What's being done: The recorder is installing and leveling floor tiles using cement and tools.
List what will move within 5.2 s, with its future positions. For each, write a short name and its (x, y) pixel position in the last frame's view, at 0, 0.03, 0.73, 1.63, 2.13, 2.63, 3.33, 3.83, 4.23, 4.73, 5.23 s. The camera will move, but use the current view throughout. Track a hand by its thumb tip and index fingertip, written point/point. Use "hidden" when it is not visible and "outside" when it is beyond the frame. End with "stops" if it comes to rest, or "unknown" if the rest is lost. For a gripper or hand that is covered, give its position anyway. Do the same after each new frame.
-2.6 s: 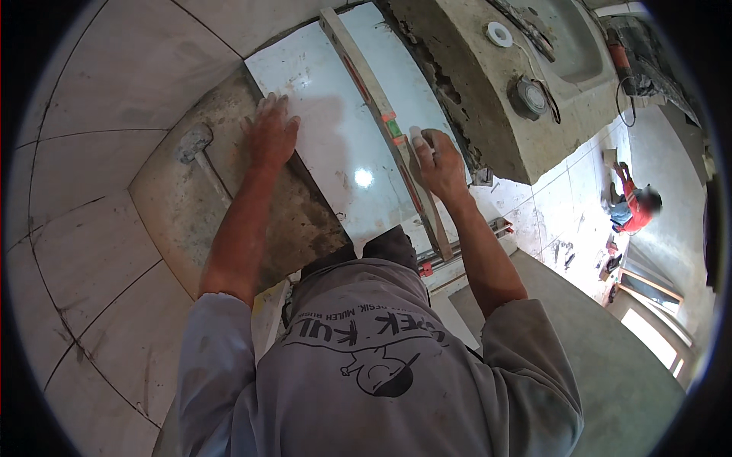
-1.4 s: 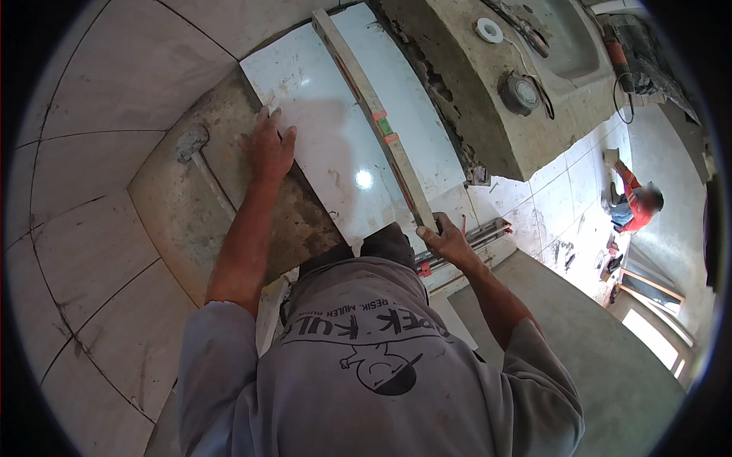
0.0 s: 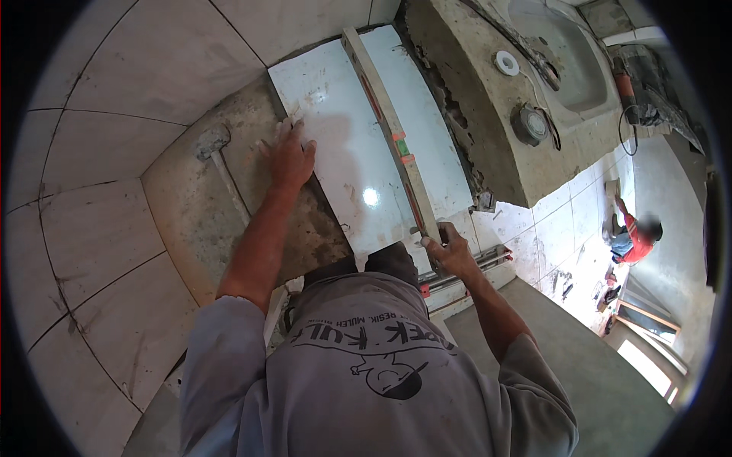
metal spirit level with orange and green vial: (403, 147) (403, 147) (407, 148) (173, 194) (102, 210) (100, 206) (105, 209) stops
cement-covered rubber mallet: (222, 167) (222, 167) (222, 167) (222, 167) (222, 167) (245, 165) (343, 85) stops
left hand: (312, 145)/(300, 123) (312, 146)/(300, 123) (313, 143)/(303, 124) (172, 165)/(161, 157) (102, 185)/(87, 209) (110, 183)/(81, 218) (313, 107)/(295, 89) (316, 106)/(288, 91) (316, 104)/(286, 91) (315, 102)/(266, 106) (316, 103)/(262, 104)
right hand: (425, 240)/(436, 229) (424, 240)/(436, 228) (421, 202)/(441, 184) (210, 221)/(200, 185) (222, 181)/(242, 162) (242, 172)/(251, 150) (340, 82)/(346, 90) stops

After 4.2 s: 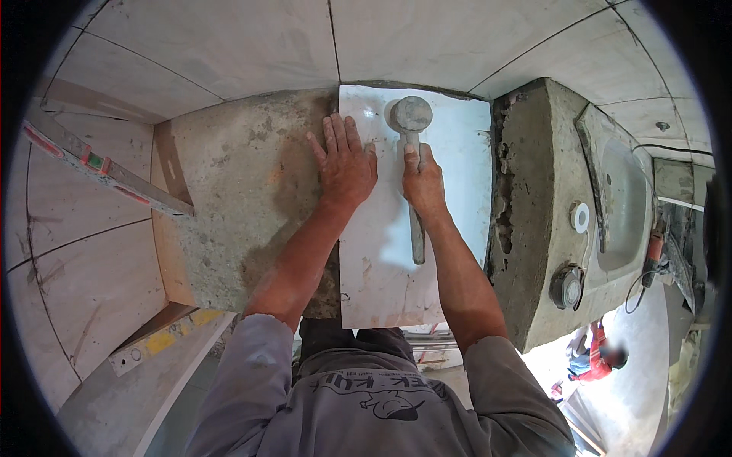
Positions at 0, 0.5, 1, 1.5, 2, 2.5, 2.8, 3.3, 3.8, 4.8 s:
cement-covered rubber mallet: (413, 152) (412, 152) (413, 152) (405, 143) (435, 118) (419, 155) (427, 120) (405, 169) (439, 159) (399, 207)
left hand: (371, 149)/(347, 119) (371, 146)/(318, 122) (372, 148)/(315, 117) (371, 155)/(317, 124) (368, 147)/(314, 118) (373, 148)/(320, 118) (370, 148)/(317, 119) (368, 146)/(318, 118) (369, 144)/(314, 116) (355, 185)/(312, 138)
right hand: (409, 148)/(411, 154) (409, 147)/(411, 154) (409, 146)/(410, 153) (402, 137)/(402, 150) (422, 123)/(416, 139) (416, 147)/(417, 163) (416, 124)/(415, 133) (401, 165)/(406, 173) (439, 161)/(424, 176) (401, 205)/(403, 215)

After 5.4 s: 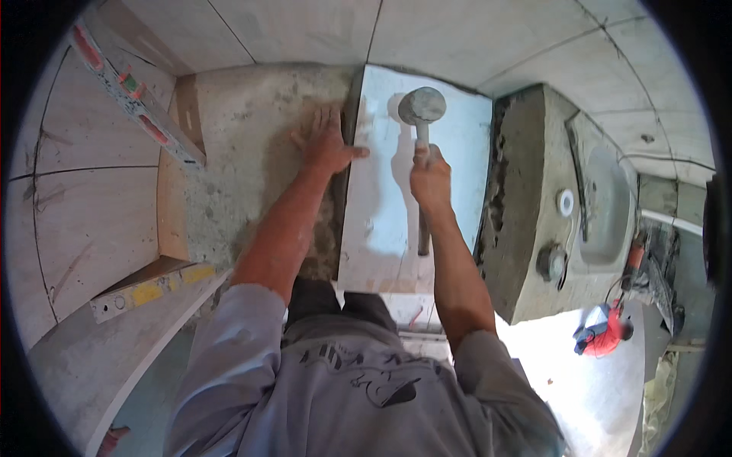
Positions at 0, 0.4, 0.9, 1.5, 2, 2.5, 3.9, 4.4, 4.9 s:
metal spirit level with orange and green vial: (128, 89) (128, 89) (128, 89) (128, 89) (128, 89) (128, 89) (130, 90) (126, 92) (328, 196)
cement-covered rubber mallet: (422, 145) (437, 158) (405, 199) (391, 207) (383, 213) (449, 142) (573, 155) (581, 175) (581, 175)
left hand: (365, 154)/(332, 108) (358, 154)/(324, 111) (362, 151)/(329, 108) (359, 155)/(327, 112) (361, 158)/(329, 112) (358, 154)/(327, 111) (160, 92)/(111, 112) (133, 33)/(93, 62) (341, 102)/(313, 92)
right hand: (419, 151)/(421, 163) (441, 163)/(424, 179) (401, 204)/(407, 212) (385, 208)/(397, 216) (381, 216)/(392, 220) (437, 141)/(431, 154) (568, 166)/(575, 164) (373, 121)/(387, 103) (329, 235)/(363, 205)

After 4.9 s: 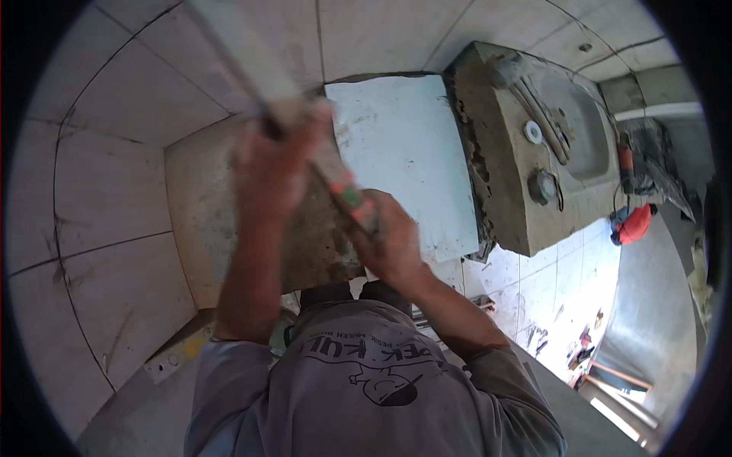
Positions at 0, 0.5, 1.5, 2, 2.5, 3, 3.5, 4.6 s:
metal spirit level with orange and green vial: (337, 183) (430, 197) (431, 185) (431, 185) (431, 185) (429, 186) (344, 171) (351, 140)
left hand: (325, 112)/(299, 114) (329, 171)/(300, 154) (286, 175)/(267, 161) (283, 174)/(263, 164) (284, 176)/(263, 163) (283, 175)/(263, 164) (265, 208)/(245, 206) (267, 212)/(245, 207)
right hand: (347, 224)/(366, 191) (423, 226)/(437, 216) (433, 230)/(455, 219) (431, 228)/(453, 218) (427, 220)/(450, 211) (424, 215)/(436, 208) (370, 184)/(369, 169) (372, 144)/(365, 131)

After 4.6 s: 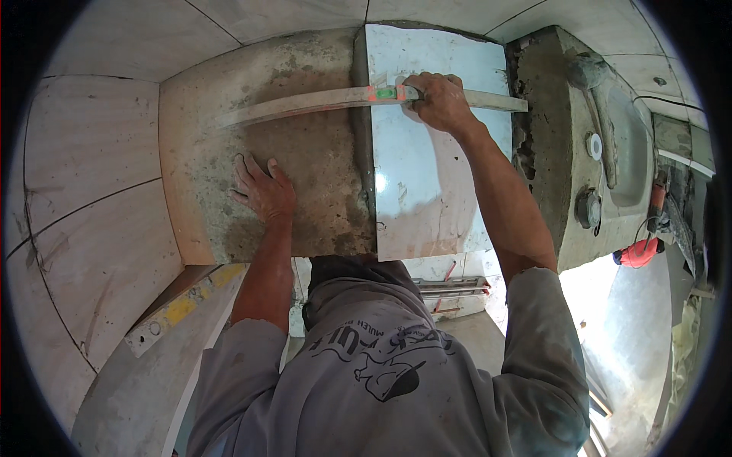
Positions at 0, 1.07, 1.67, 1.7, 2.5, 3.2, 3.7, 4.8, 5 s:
right hand: (411, 103)/(406, 86) (414, 100)/(410, 77) (415, 101)/(413, 75) (416, 101)/(414, 76) (426, 106)/(434, 71) (459, 123)/(502, 89) (461, 123)/(504, 89) (467, 121)/(505, 90) (466, 121)/(505, 91)

